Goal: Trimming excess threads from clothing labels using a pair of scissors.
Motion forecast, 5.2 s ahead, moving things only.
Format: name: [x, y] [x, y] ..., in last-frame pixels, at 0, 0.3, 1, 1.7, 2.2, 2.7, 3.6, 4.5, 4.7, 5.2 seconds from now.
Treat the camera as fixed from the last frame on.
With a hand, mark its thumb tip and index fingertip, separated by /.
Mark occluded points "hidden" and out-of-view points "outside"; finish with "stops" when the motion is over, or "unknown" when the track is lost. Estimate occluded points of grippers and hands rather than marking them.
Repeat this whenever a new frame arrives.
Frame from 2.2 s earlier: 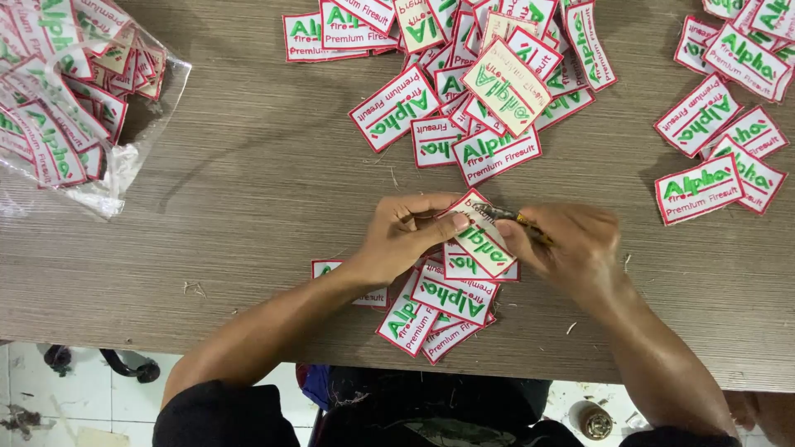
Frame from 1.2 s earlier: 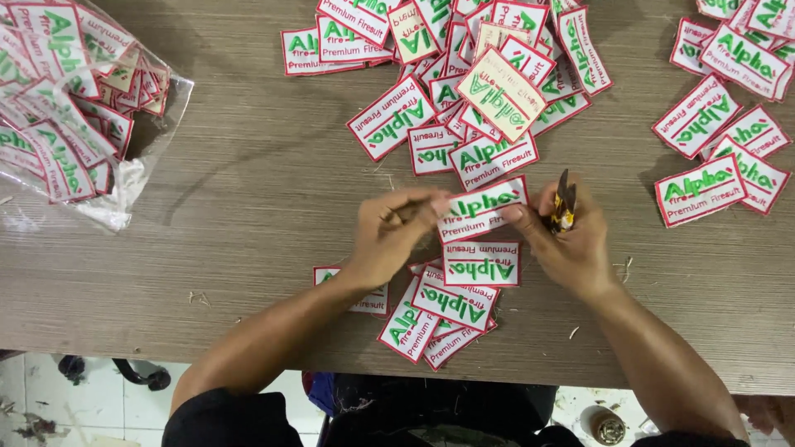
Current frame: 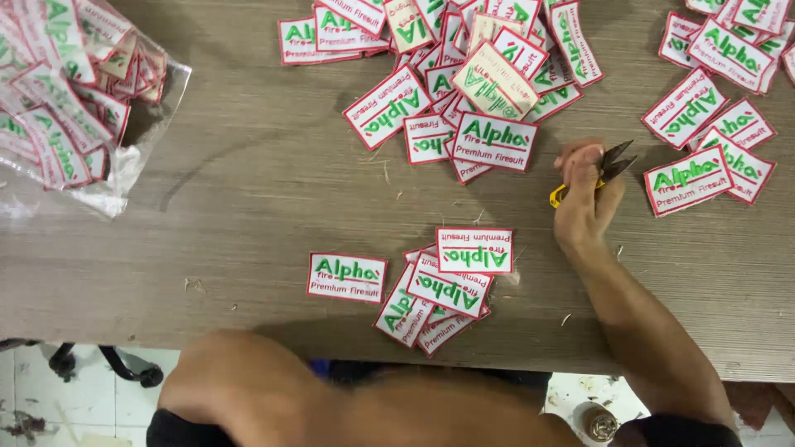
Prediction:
yellow-handled thread snips: [594, 178] [558, 173] [519, 219] [545, 217] [557, 196] [564, 191] [564, 185] [563, 183] [561, 204] [498, 265]
red-bordered Alpha clothing label: [347, 277] [347, 277] [354, 281] [485, 206] [498, 181] [459, 171] [471, 190] [501, 167] [504, 173] [480, 196]
left hand: [415, 322]/[464, 215] [481, 330]/[494, 236] [340, 309]/[337, 255] [376, 143]/[389, 173] [387, 120]/[404, 158] [440, 173]/[438, 166] [457, 190]/[452, 190] [396, 153]/[426, 184] [405, 160]/[434, 176] [459, 213]/[452, 167]
right hand: [597, 150]/[564, 182] [554, 149]/[534, 177] [498, 210]/[492, 208] [503, 196]/[510, 224] [524, 176]/[521, 211] [518, 169]/[508, 173] [534, 167]/[529, 175] [522, 172]/[522, 187] [524, 190]/[536, 192] [473, 239]/[486, 233]

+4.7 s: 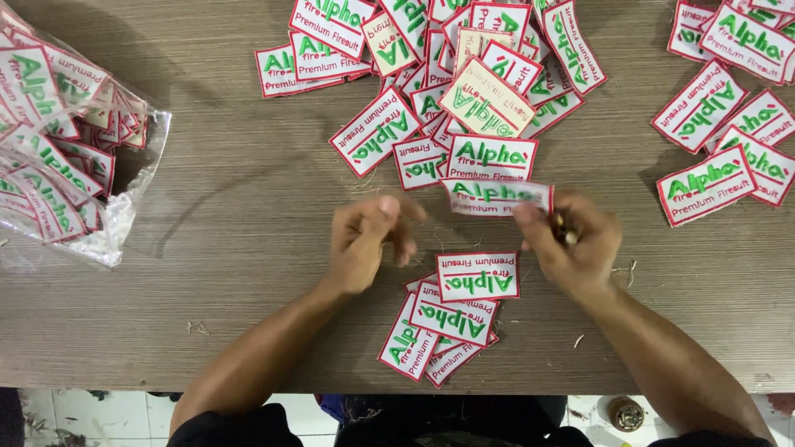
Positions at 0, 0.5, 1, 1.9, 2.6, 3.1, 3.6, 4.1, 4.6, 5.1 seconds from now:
yellow-handled thread snips: [563, 227] [495, 308] [498, 247] [505, 239] [521, 240] [495, 234] [500, 228] [481, 255] stops
red-bordered Alpha clothing label: [498, 199] [471, 235] [442, 256] [441, 264] [456, 255] [452, 223] [447, 221] [434, 215] [436, 214] [433, 209]
left hand: [388, 199]/[422, 209] [450, 250]/[442, 197] [442, 243]/[447, 228] [446, 252]/[452, 245] [451, 253]/[458, 252] [444, 237]/[451, 228] [445, 233]/[452, 217] [442, 228]/[440, 212] [427, 219]/[436, 205] [423, 213]/[433, 210]
right hand: [521, 214]/[535, 214] [466, 279]/[481, 272] [478, 265]/[504, 230] [486, 252]/[502, 230] [476, 230]/[492, 219] [478, 236]/[499, 219] [487, 229]/[499, 213] [469, 259]/[487, 241] stops

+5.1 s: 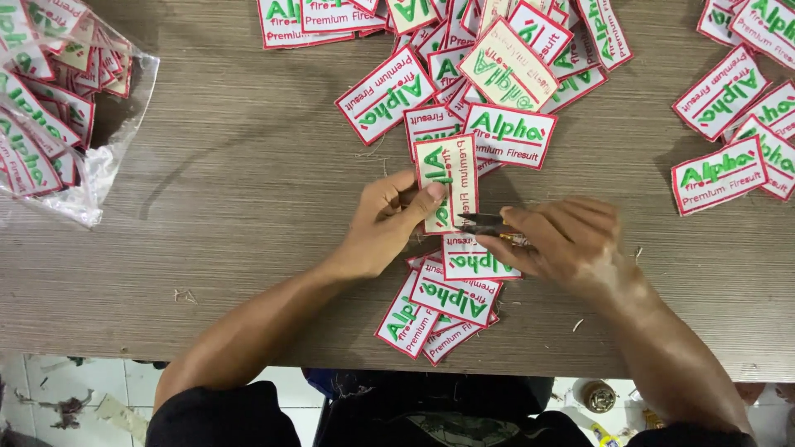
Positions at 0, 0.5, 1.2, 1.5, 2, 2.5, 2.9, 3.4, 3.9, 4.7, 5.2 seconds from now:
yellow-handled thread snips: [499, 228] [494, 248] [505, 239] [482, 270] [502, 248] [510, 204] [506, 211] [512, 212] [490, 220] [498, 239] [494, 244]
red-bordered Alpha clothing label: [447, 184] [447, 183] [440, 178] [444, 180] [428, 163] [421, 172] [411, 178] [412, 178] [425, 175] [429, 181] [422, 171]
left hand: [437, 187]/[446, 186] [441, 185]/[448, 181] [441, 175]/[448, 180] [445, 181]/[452, 183] [430, 162]/[441, 163] [442, 191]/[433, 167] [458, 190]/[439, 161] [456, 201]/[443, 174] [432, 181]/[442, 179] [439, 178]/[453, 187] [442, 166]/[444, 198]
right hand: [486, 232]/[508, 217] [474, 249]/[494, 227] [488, 252]/[520, 216] [479, 239]/[468, 226] [493, 270]/[502, 228] [492, 205]/[510, 187] [487, 210]/[504, 192] [493, 209]/[509, 200] [476, 224]/[499, 213] [478, 241]/[506, 219] [483, 257]/[498, 222]

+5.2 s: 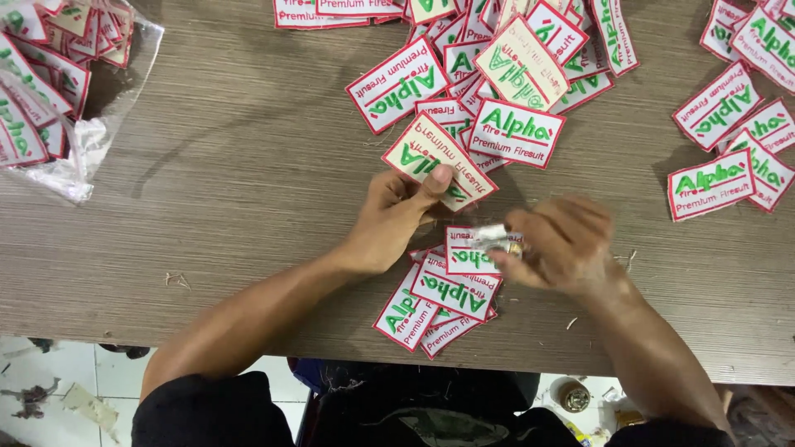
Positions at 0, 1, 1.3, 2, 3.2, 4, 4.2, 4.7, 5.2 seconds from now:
yellow-handled thread snips: [503, 240] [522, 227] [525, 229] [518, 210] [513, 209] [524, 207] [523, 207] [526, 209] [516, 210]
red-bordered Alpha clothing label: [440, 163] [477, 222] [481, 220] [473, 214] [479, 220] stops
left hand: [462, 158]/[460, 191] [489, 236]/[478, 244] [423, 147]/[440, 146] [461, 202]/[466, 181] [469, 198]/[470, 184] [474, 207]/[475, 192] stops
right hand: [492, 252]/[507, 219] [493, 234]/[507, 220] [501, 231]/[509, 229] [499, 220]/[528, 202] [494, 216]/[517, 210] [508, 202]/[520, 217] [504, 208]/[523, 217] [500, 208]/[521, 210] [496, 212]/[512, 218]

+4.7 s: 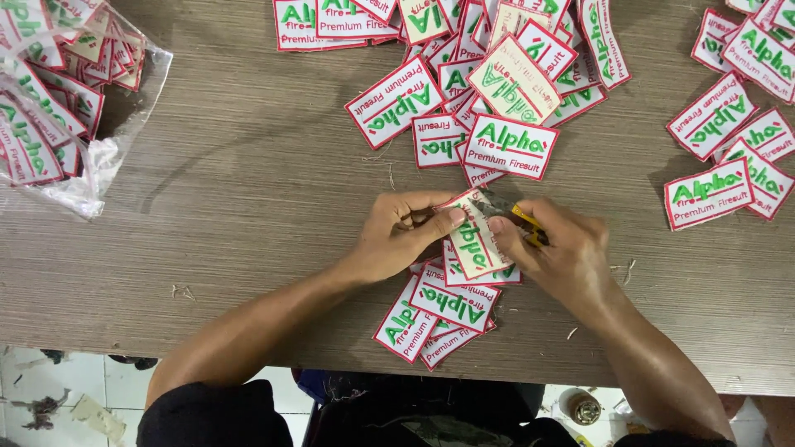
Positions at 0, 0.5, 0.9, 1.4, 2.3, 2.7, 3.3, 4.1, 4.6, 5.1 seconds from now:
yellow-handled thread snips: [519, 219] [510, 220] [529, 221] [579, 191] [529, 214] [524, 218] [541, 221] [557, 213] [535, 223] [522, 215]
red-bordered Alpha clothing label: [476, 233] [474, 235] [476, 240] [476, 253] [477, 232] [482, 241] [478, 235] [489, 199] [468, 205] [442, 176]
left hand: [466, 215]/[470, 197] [466, 216]/[468, 201] [467, 223]/[471, 205] [467, 233]/[476, 217] [460, 221]/[467, 195] [466, 226]/[475, 202] [460, 218]/[463, 192] [395, 147]/[407, 141] [468, 239]/[475, 218] [462, 211]/[454, 190]
right hand: [494, 218]/[515, 220] [490, 222]/[506, 227] [505, 214]/[515, 225] [543, 182]/[523, 192] [508, 210]/[534, 202] [505, 213]/[522, 215] [511, 212]/[520, 211] [525, 201]/[526, 219] [509, 212]/[507, 221] [499, 214]/[529, 201]

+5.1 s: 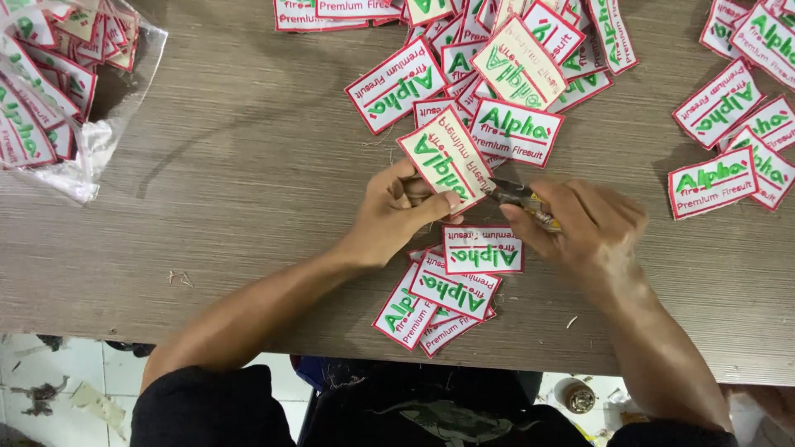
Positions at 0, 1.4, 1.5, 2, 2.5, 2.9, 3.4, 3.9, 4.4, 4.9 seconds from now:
yellow-handled thread snips: [527, 202] [596, 182] [561, 186] [531, 187] [545, 212] [543, 198] [527, 192] [522, 196] [525, 194] [519, 202]
red-bordered Alpha clothing label: [446, 161] [453, 181] [450, 173] [456, 175] [483, 236] [451, 234] [445, 221] stops
left hand: [466, 197]/[458, 176] [468, 207]/[468, 190] [464, 203]/[462, 186] [467, 211]/[467, 186] [472, 263]/[487, 230] [470, 219]/[480, 196] [460, 203]/[468, 161] [463, 205]/[473, 162] [465, 206]/[476, 173] [472, 212]/[474, 172]
right hand: [504, 200]/[534, 188] [571, 178]/[555, 179] [571, 186]/[536, 197] [529, 191]/[525, 202] [515, 206]/[514, 200] [531, 206]/[550, 182] [509, 197]/[532, 174] [508, 204]/[530, 179] [508, 199]/[536, 178] [511, 203]/[519, 185]

